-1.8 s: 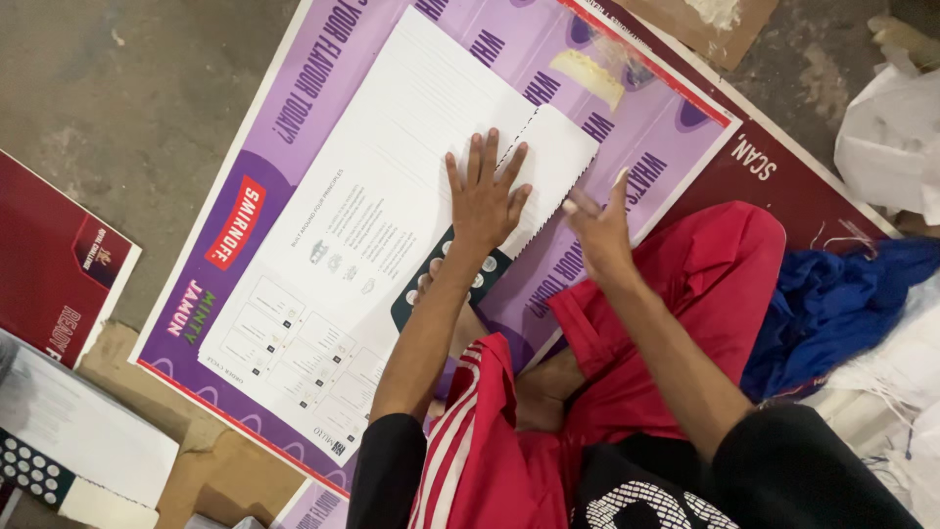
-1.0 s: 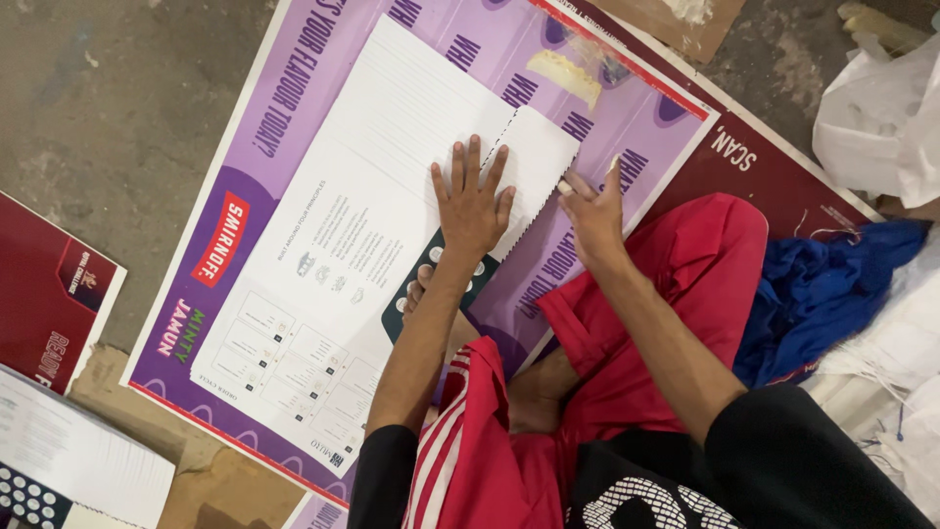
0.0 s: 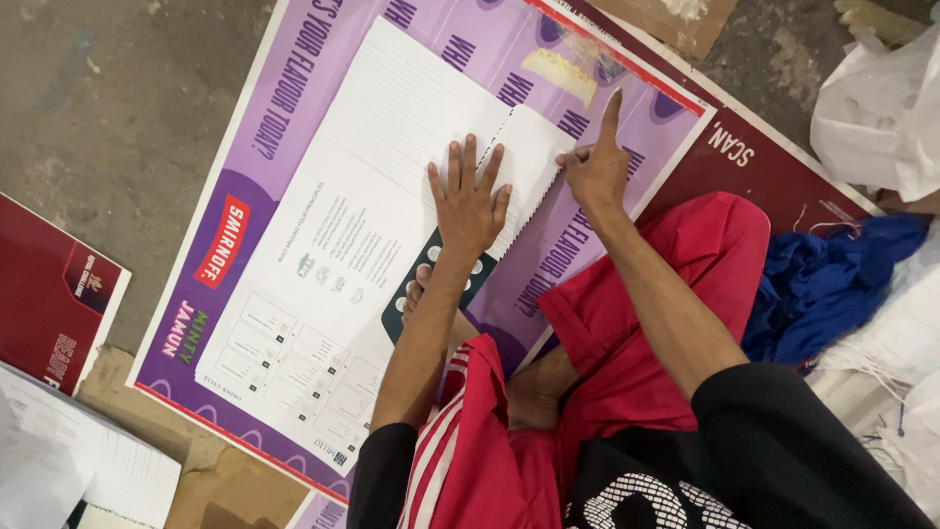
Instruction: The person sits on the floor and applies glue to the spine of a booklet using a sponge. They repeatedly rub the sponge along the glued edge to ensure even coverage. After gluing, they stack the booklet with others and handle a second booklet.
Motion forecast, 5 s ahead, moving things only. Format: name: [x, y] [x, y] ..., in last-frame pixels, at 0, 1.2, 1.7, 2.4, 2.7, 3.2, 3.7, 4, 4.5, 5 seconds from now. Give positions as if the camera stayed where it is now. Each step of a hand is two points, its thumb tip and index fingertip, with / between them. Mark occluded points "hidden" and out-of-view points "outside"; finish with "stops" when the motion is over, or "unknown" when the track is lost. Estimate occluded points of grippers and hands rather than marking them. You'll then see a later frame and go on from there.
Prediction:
left hand: [507, 184]/[497, 146] [507, 187]/[498, 147] [507, 188]/[498, 149] [507, 190]/[498, 149] [507, 190]/[498, 151] [506, 193]/[497, 154] [505, 194]/[497, 156] [506, 204]/[488, 166] [499, 239]/[476, 205] [484, 246]/[453, 209]
right hand: [564, 160]/[626, 94] [552, 152]/[590, 82] [554, 152]/[596, 76] [548, 158]/[586, 83] [552, 155]/[562, 67] [536, 163]/[551, 67] [541, 162]/[574, 71] [559, 185]/[626, 141] [551, 182]/[616, 126] [567, 202]/[631, 173]

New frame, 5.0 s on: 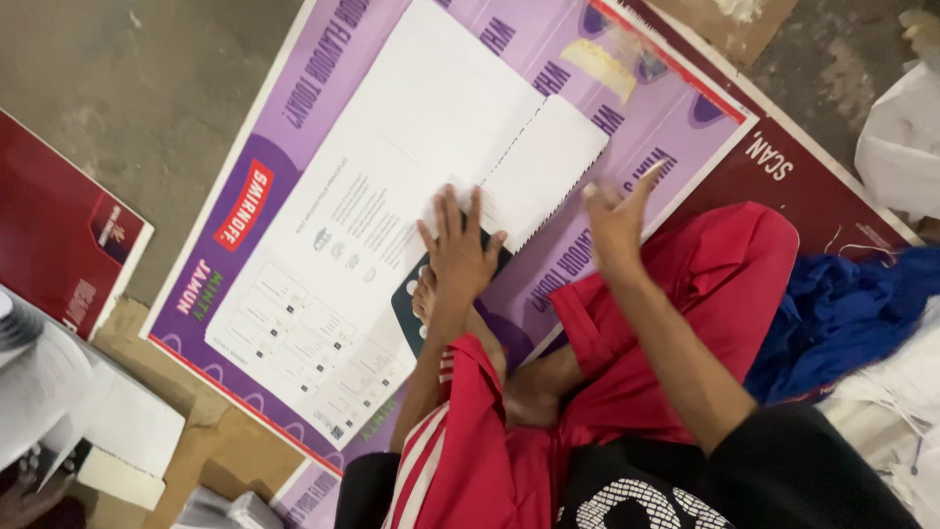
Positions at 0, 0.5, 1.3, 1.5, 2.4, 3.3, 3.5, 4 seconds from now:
stack of white printed booklet covers with dark green flap: [394, 220] [395, 224] [387, 223] [386, 224] [396, 215] [391, 213] [389, 206] [387, 202]
left hand: [501, 233]/[473, 192] [486, 238]/[455, 195] [452, 234]/[404, 182] [451, 235]/[405, 184] [366, 151]/[338, 111] [356, 101]/[352, 83] [364, 90]/[359, 67] [380, 80]/[364, 54]
right hand: [591, 195]/[660, 171] [547, 209]/[606, 143] [513, 266]/[567, 231] [506, 262]/[571, 215] [472, 274]/[545, 241] [498, 241]/[577, 210] [516, 208]/[598, 177] [554, 193]/[624, 172]

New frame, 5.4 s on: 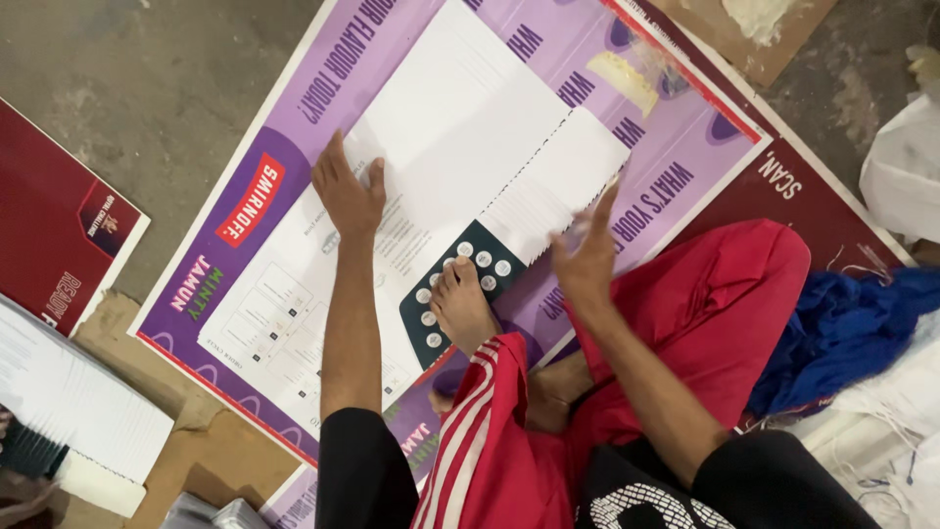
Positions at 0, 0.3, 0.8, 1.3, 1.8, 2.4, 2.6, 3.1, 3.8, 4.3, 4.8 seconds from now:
stack of white printed booklet covers with dark green flap: [402, 223] [394, 223] [390, 225] [398, 216] [409, 217] [422, 208] [431, 192] [440, 186] [447, 188] [447, 190] [423, 195]
left hand: [379, 155]/[335, 129] [379, 153]/[337, 127] [377, 159]/[336, 130] [376, 152]/[332, 124] [380, 152]/[338, 126] [363, 159]/[343, 132] [368, 144]/[339, 119] [370, 147]/[351, 131] stops
right hand: [555, 231]/[623, 177] [554, 206]/[595, 125] [559, 204]/[596, 120] [583, 192]/[668, 149] [568, 209]/[654, 169] [589, 180]/[688, 149] [600, 160]/[706, 127] [601, 154]/[712, 114] [603, 151]/[715, 109] [604, 155]/[713, 113] [647, 145]/[761, 105]

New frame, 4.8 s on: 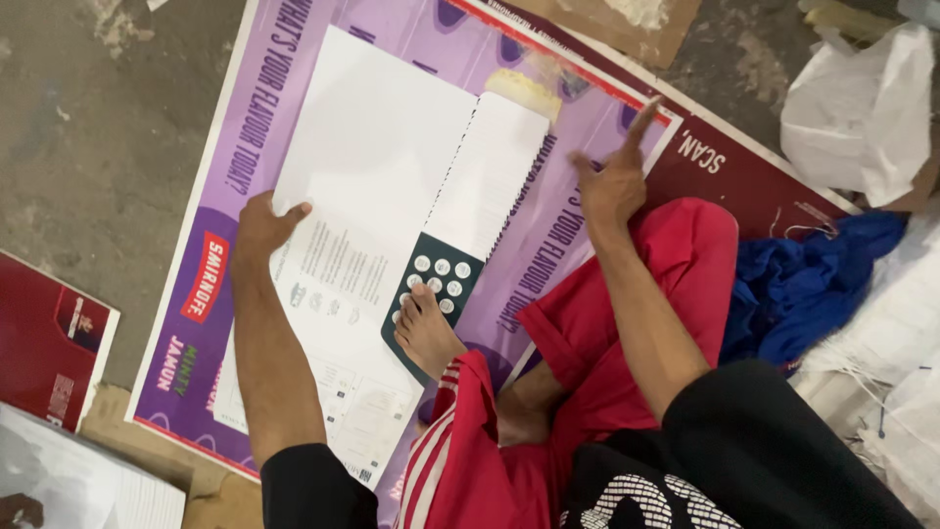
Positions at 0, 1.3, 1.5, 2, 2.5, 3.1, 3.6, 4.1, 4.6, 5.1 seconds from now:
left hand: [311, 209]/[288, 194] [313, 198]/[273, 183] [313, 196]/[274, 183] [320, 210]/[284, 191] [425, 248]/[393, 205] [472, 291]/[455, 261] [471, 287]/[455, 259] [474, 287]/[456, 260] [460, 292]/[426, 248] [457, 291]/[423, 249]
right hand: [566, 164]/[659, 111] [594, 157]/[667, 87] [581, 241]/[595, 145] [630, 156]/[715, 44] [683, 85]/[676, 24] [645, 15]/outside [662, 4]/outside [660, 0]/outside [519, 211]/[462, 204] [534, 186]/[469, 179]

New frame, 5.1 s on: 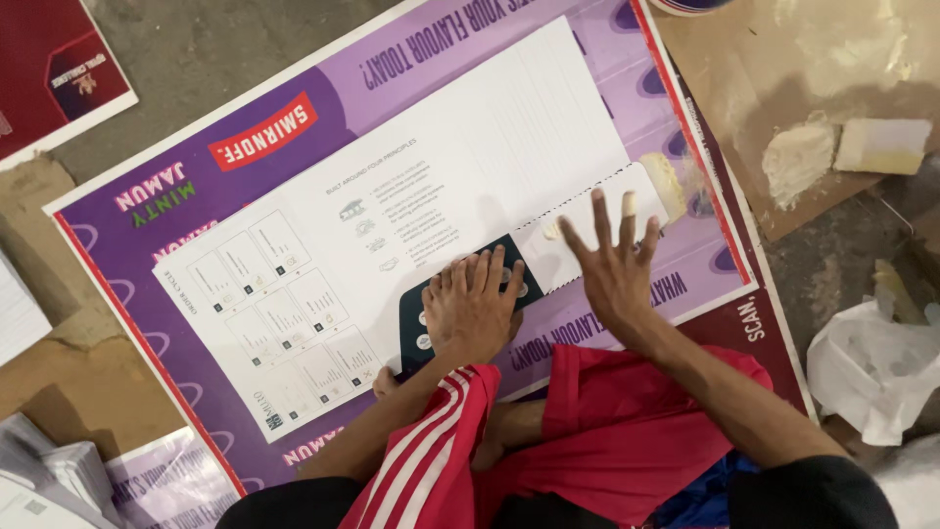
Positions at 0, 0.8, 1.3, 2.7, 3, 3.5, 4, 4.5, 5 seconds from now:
right hand: [608, 263]/[563, 222] [588, 273]/[539, 231] [581, 275]/[532, 235] [596, 275]/[540, 242] [600, 276]/[547, 240] [593, 278]/[534, 241] [645, 244]/[596, 203] [676, 223]/[633, 184] [685, 221]/[650, 162]

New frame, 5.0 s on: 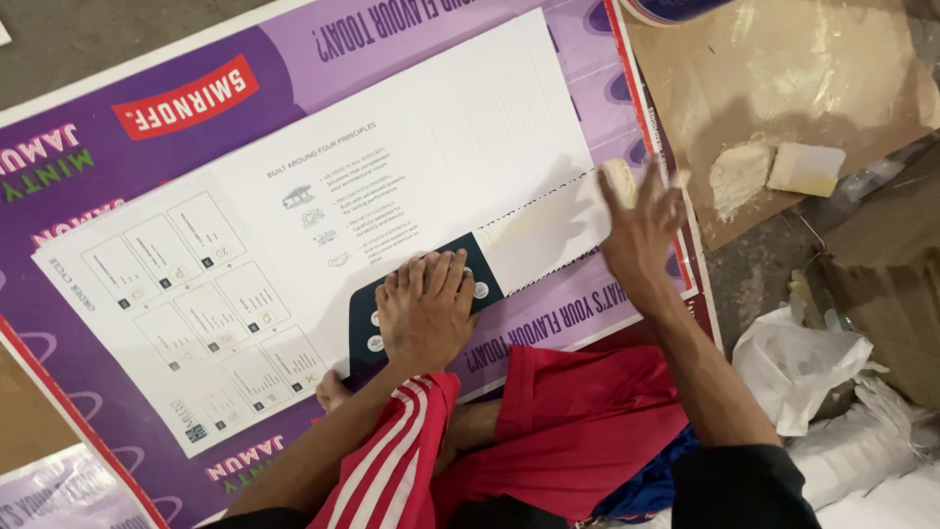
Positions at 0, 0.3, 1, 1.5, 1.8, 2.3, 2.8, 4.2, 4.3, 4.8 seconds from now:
right hand: [629, 229]/[602, 169] [542, 271]/[484, 238] [548, 261]/[494, 229] [565, 254]/[514, 222] [564, 253]/[510, 217] [590, 237]/[548, 198] [596, 231]/[567, 189] [624, 221]/[592, 177] [628, 221]/[603, 172] [542, 276]/[484, 239]

